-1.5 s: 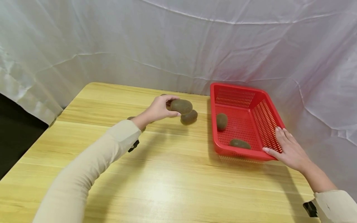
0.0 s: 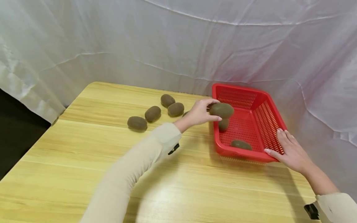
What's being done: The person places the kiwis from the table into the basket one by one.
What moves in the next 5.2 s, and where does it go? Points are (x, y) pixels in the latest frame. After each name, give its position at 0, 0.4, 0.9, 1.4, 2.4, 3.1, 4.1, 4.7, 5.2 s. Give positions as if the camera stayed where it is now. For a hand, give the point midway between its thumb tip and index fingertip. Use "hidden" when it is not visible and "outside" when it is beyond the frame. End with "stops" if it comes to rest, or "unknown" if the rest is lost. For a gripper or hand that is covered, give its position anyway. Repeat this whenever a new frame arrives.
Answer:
brown kiwi: (221, 110) (232, 117) (239, 120) (238, 128) (225, 135) stops
brown kiwi: (185, 115) (185, 115) (185, 115) (185, 115) (185, 115) (185, 115) (193, 116) stops
left hand: (222, 110) (232, 116) (240, 119) (239, 128) (237, 127) (220, 114) (198, 114) (192, 117) (192, 116)

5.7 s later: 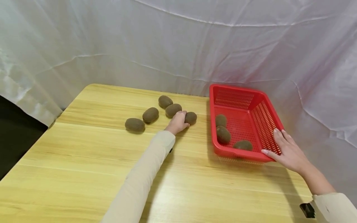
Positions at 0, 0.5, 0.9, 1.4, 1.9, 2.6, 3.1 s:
brown kiwi: (190, 118) (190, 120) (189, 120) (191, 116) (193, 110) (202, 101) (209, 99)
left hand: (189, 118) (190, 119) (189, 119) (191, 116) (194, 110) (202, 101) (209, 99)

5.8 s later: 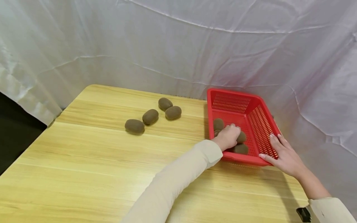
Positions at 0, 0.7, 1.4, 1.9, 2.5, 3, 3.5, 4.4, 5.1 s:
brown kiwi: (240, 137) (235, 134) (231, 133) stops
left hand: (238, 138) (236, 136) (228, 116) (220, 112) (213, 115) (195, 116) (184, 118) (163, 124) (149, 126)

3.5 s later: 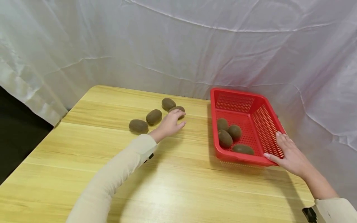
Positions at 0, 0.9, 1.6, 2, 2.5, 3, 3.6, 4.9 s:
left hand: (187, 118) (167, 124) (153, 126) (146, 125) (140, 123) (137, 124) (138, 125) (139, 126)

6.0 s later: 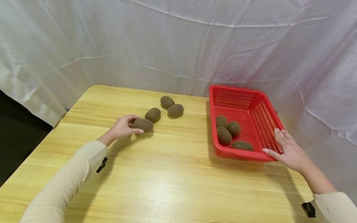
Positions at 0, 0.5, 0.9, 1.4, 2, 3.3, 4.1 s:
brown kiwi: (143, 125) (152, 127) (158, 129) (161, 130) (167, 124) (192, 115) (208, 113)
left hand: (143, 125) (151, 127) (157, 129) (160, 129) (166, 124) (191, 115) (207, 112)

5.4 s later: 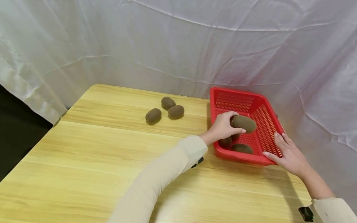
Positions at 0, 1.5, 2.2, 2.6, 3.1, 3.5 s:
brown kiwi: (243, 124) (258, 144) stops
left hand: (244, 123) (244, 130) (230, 119) (218, 117) (198, 115) (183, 113)

